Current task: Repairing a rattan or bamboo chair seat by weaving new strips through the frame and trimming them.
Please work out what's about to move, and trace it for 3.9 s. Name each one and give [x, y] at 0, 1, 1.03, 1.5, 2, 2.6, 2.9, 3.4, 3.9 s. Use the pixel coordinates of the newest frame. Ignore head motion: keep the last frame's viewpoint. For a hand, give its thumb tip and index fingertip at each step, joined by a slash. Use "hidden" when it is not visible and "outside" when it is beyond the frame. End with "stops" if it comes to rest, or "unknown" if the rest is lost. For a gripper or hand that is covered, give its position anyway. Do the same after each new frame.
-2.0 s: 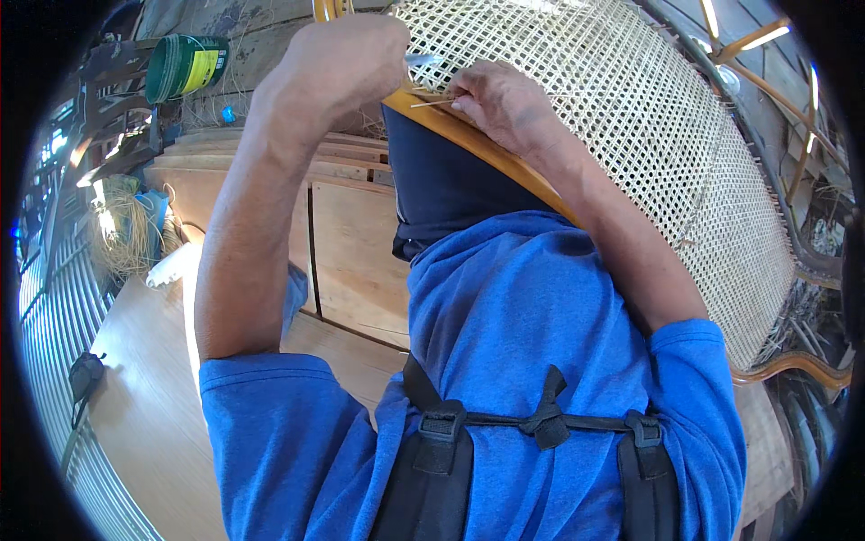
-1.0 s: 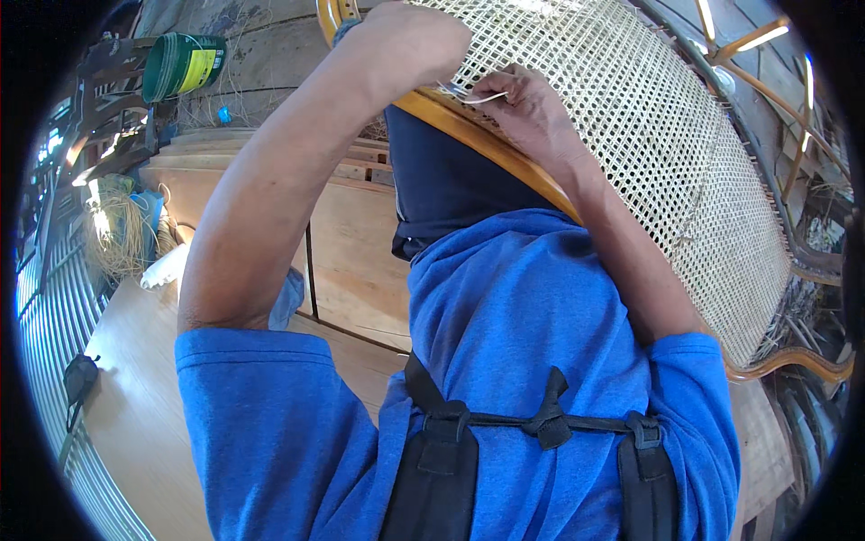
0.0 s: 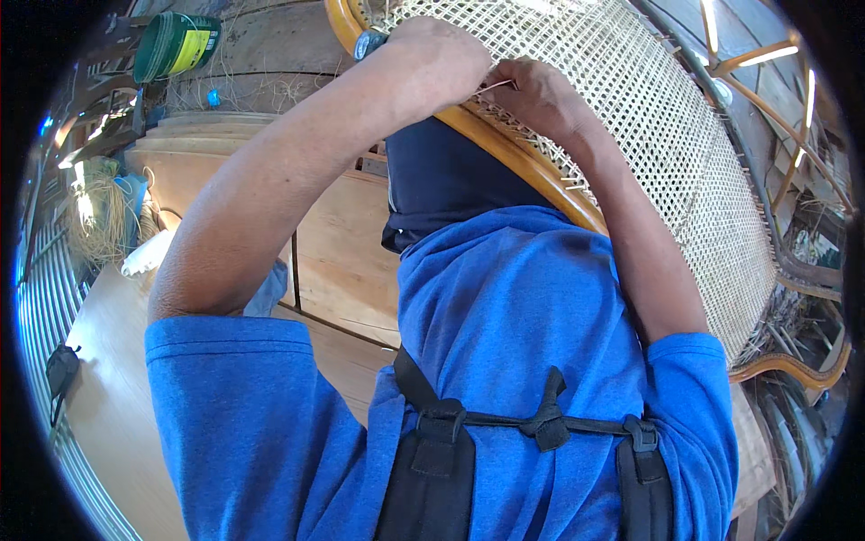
small knife with dark handle: [370, 45] [435, 88] [437, 87] [415, 95] [457, 76] [507, 59] [495, 26] [464, 52] [490, 55]
short rattan strip: [495, 85] [441, 87] [442, 85] hidden hidden hidden hidden hidden hidden
left hand: [457, 68]/[446, 70] [454, 92]/[431, 93] [453, 91]/[431, 93] [429, 93]/[414, 102] [419, 88]/[410, 90] [544, 73]/[528, 68] [549, 76]/[540, 75] [548, 90]/[535, 84] [538, 69]/[513, 59]
right hand: [490, 90]/[493, 87] [474, 87]/[476, 80] [473, 87]/[475, 79] [612, 81]/[595, 84] [571, 50]/[570, 60] [589, 106]/[589, 110] [596, 111]/[603, 125] [571, 106]/[577, 115] [563, 92]/[567, 105]

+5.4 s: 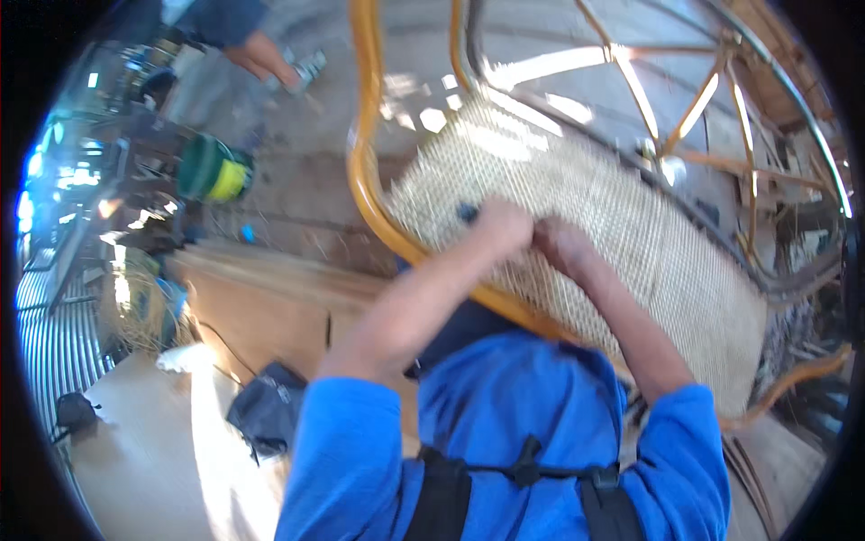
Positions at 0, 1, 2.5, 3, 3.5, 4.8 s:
small knife with dark handle: [470, 214] [428, 237] [470, 255] [491, 238] [444, 226] [422, 223]
left hand: [515, 233]/[508, 232] [458, 237]/[445, 239] [475, 255]/[453, 257] [489, 242]/[476, 242] [497, 246]/[488, 246] [478, 242]/[475, 243]
right hand: [535, 242]/[533, 239] [550, 245]/[559, 250] [517, 263]/[513, 259] [525, 253]/[531, 257] [523, 255]/[526, 262] [512, 258]/[522, 260]

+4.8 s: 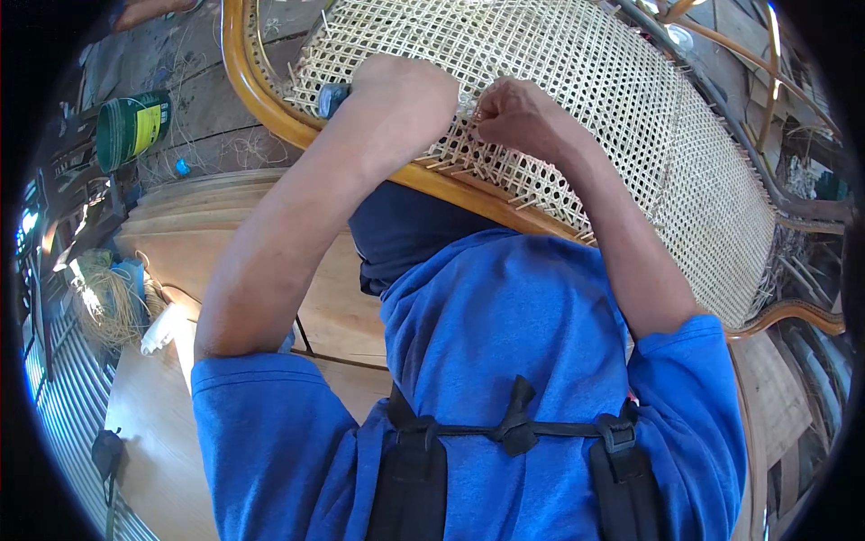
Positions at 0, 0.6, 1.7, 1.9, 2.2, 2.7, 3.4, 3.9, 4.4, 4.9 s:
small knife with dark handle: [335, 100] [325, 101] [423, 114] [408, 129] [359, 165] [388, 114] [330, 96] [318, 131] [344, 135] [274, 153]
left hand: [422, 110]/[418, 111] [431, 105]/[409, 104] [414, 128]/[396, 129] [395, 136]/[375, 137] [360, 172]/[344, 172] [383, 127]/[361, 124] [416, 113]/[409, 109] [428, 127]/[408, 125] [344, 139]/[317, 147] [376, 128]/[359, 129]
right hand: [476, 124]/[492, 126] [465, 118]/[474, 112] [498, 110]/[508, 119] [482, 108]/[501, 110] [483, 101]/[491, 102] [439, 124]/[444, 115] [475, 122]/[482, 122] [467, 124]/[472, 122] [458, 120]/[464, 118] [438, 130]/[442, 129]

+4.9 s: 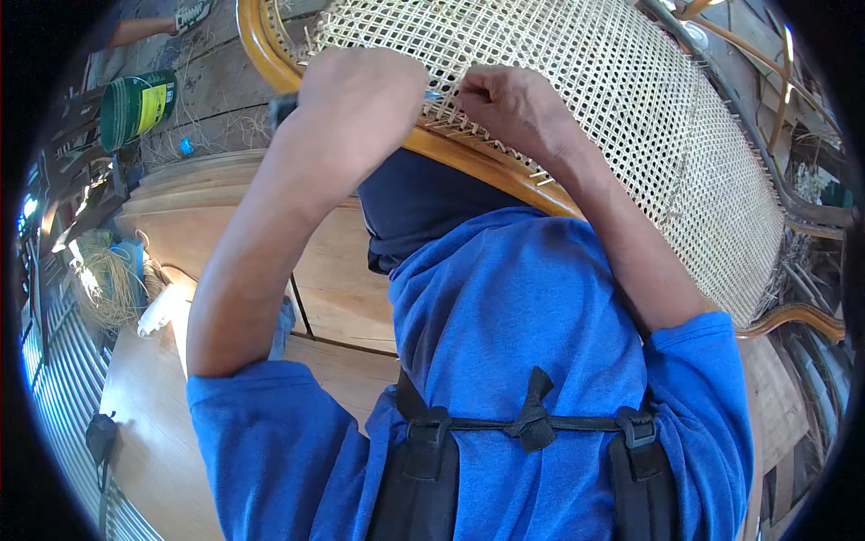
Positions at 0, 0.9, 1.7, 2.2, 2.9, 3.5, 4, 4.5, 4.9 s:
small knife with dark handle: [286, 110] [323, 92] [360, 95] [302, 99] [272, 148] [405, 105] [417, 96] [383, 104] [361, 108]
left hand: [397, 89]/[378, 91] [417, 85]/[404, 89] [346, 99]/[324, 109] [400, 86]/[389, 88] [386, 114]/[374, 107] [408, 112]/[399, 93] [415, 113]/[400, 104] [384, 120]/[369, 115] [369, 120]/[354, 121]
right hand: [461, 98]/[464, 98] [468, 94]/[470, 89] [403, 95]/[402, 89] [458, 105]/[458, 107] [459, 103]/[466, 98] [467, 91]/[473, 92] [448, 93]/[443, 87] [456, 97]/[447, 90] [461, 97]/[460, 86]

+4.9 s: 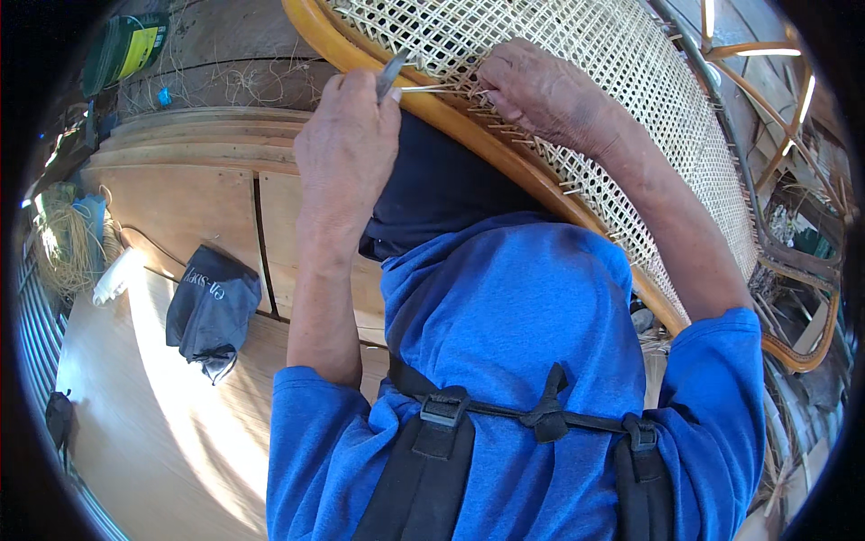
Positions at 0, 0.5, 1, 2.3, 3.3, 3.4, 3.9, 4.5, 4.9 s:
small knife with dark handle: [387, 78] [346, 94] [244, 137] [314, 130] [321, 103] [321, 138] [648, 393] hidden hidden
wooden bench frame with woven cane panel: [655, 124] [655, 124] [619, 155] [681, 170] [656, 163] stops
long rattan strip: hidden hidden hidden hidden hidden hidden hidden [753, 359] [745, 331]
left hand: [394, 94]/[375, 91] [361, 103]/[348, 102] [303, 120]/[295, 130] [332, 39]/[327, 54] [371, 27]/[360, 46] [374, 71]/[361, 89] [660, 391]/[665, 386] unknown
right hand: [494, 88]/[495, 77] [564, 83]/[561, 71] [691, 259]/[688, 255] [672, 333]/[663, 321] [591, 311]/[590, 308] [601, 320]/[598, 318] [679, 449]/[684, 438] [679, 418]/[680, 408] [718, 398]/[718, 394]

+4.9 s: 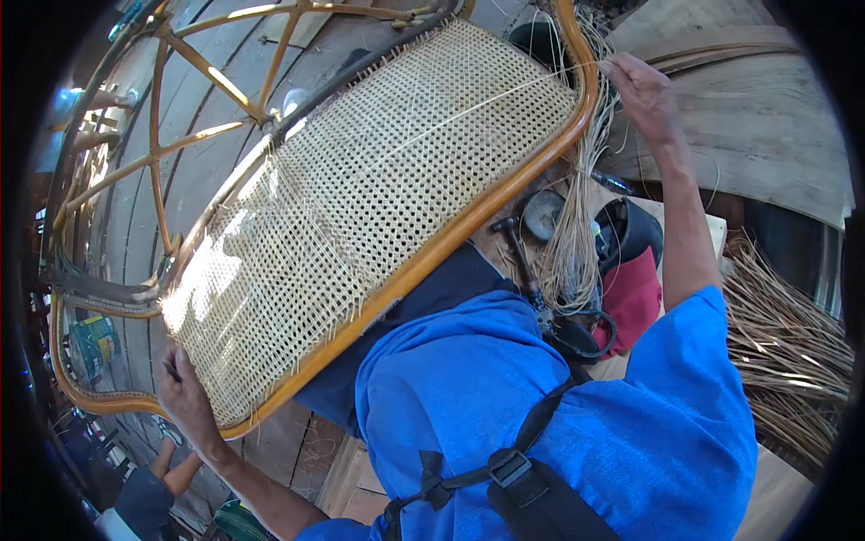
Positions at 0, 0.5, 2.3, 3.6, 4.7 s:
small knife with dark handle: hidden hidden [324, 323] [311, 409] [386, 464]
wooden bench frame with woven cane panel: [331, 216] [337, 210] [311, 238] stops
long rattan strip: [385, 153] [383, 121] [331, 222] [357, 265] [320, 206]
round metal tin: [545, 214] [545, 214] [421, 228] [309, 201] [521, 273]
left hand: [177, 352]/[184, 354] [189, 347]/[198, 355] [337, 310]/[349, 314] [319, 396]/[311, 374] [357, 456]/[360, 450]
right hand: [605, 64]/[607, 60] [567, 27]/[572, 23] [469, 217]/[469, 199] [325, 179]/[326, 175] [510, 181]/[511, 185]

